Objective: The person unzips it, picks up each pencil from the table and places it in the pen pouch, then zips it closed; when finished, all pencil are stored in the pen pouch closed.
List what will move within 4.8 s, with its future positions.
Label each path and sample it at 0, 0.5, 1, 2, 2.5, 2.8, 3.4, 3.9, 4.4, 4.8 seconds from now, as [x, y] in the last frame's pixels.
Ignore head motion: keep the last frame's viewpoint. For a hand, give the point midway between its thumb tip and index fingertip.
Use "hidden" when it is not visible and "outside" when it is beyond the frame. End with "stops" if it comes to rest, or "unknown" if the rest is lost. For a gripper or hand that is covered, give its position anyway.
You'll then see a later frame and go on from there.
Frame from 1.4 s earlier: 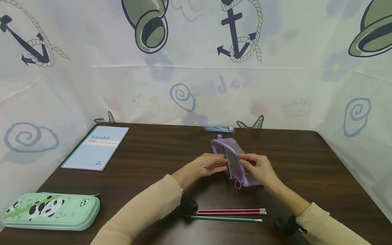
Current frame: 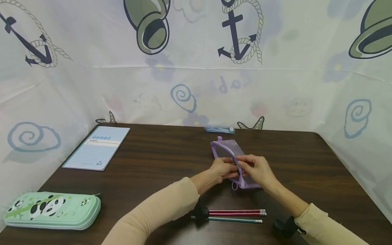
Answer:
red pencil: [232, 211] [232, 211] [232, 211] [231, 206] [231, 206] [225, 203] [216, 168] [228, 168] [233, 170] [236, 172]
left hand: [231, 164] [228, 162] [224, 204] [220, 206] [217, 205] [210, 203] [211, 169] [224, 162] [228, 162] [229, 164]
right hand: [232, 161] [236, 159] [239, 157] [240, 157] [241, 156] [242, 156] [238, 158] [232, 163] stops

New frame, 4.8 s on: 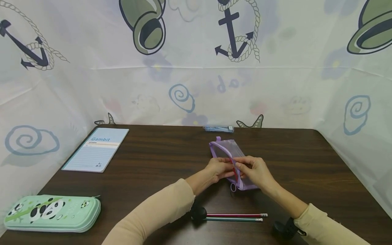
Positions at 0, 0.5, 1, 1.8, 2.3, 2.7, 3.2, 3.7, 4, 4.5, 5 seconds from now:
red pencil: [233, 215] [233, 215] [233, 215] [232, 211] [233, 211] [229, 207] [213, 180] [223, 165] [229, 167] [234, 169] hidden
left hand: [229, 163] [224, 165] [224, 208] [220, 209] [219, 209] [214, 207] [205, 182] [218, 161] [223, 161] [228, 162] [229, 163]
right hand: [229, 163] [234, 159] [235, 158] [236, 158] [236, 157] [239, 157] [238, 157] [231, 162] stops

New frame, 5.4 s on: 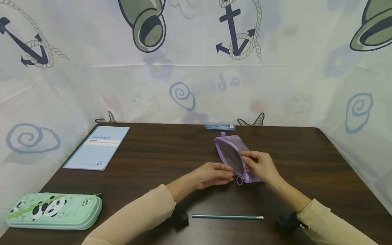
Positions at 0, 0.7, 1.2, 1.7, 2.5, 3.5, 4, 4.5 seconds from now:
green pencil: [228, 217] [228, 217] [230, 217] [231, 219] [213, 172] [234, 166] [235, 168] [236, 170]
left hand: [226, 173] [222, 213] [222, 215] [219, 217] [209, 172] [226, 157] stops
right hand: [236, 156] [237, 156] [238, 156] [238, 156] [238, 157] [234, 160] [234, 162] [234, 165]

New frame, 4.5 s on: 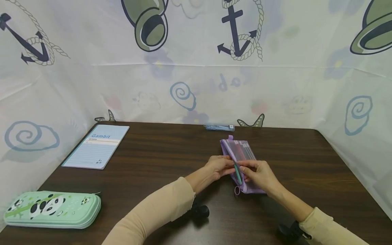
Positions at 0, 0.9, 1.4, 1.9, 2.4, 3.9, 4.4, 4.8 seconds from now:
purple mesh pen pouch: [241, 163] [237, 163] [236, 162] [235, 164] [238, 164] [240, 163] [236, 158] [235, 158]
left hand: [228, 160] [230, 165] [230, 165] [230, 166] [210, 156] [208, 154] [201, 153] [199, 154]
right hand: [234, 165] [232, 165] [233, 164] [235, 164] [240, 163] [263, 171] [258, 168] [257, 166]

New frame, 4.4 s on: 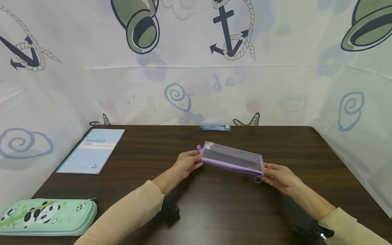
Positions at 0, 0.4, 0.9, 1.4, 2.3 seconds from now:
purple mesh pen pouch: [232, 158] [231, 158] [230, 155] [225, 155] [225, 154]
left hand: [197, 153] [195, 155] [204, 152] [239, 172] [238, 170]
right hand: [254, 167] [252, 165] [249, 163] stops

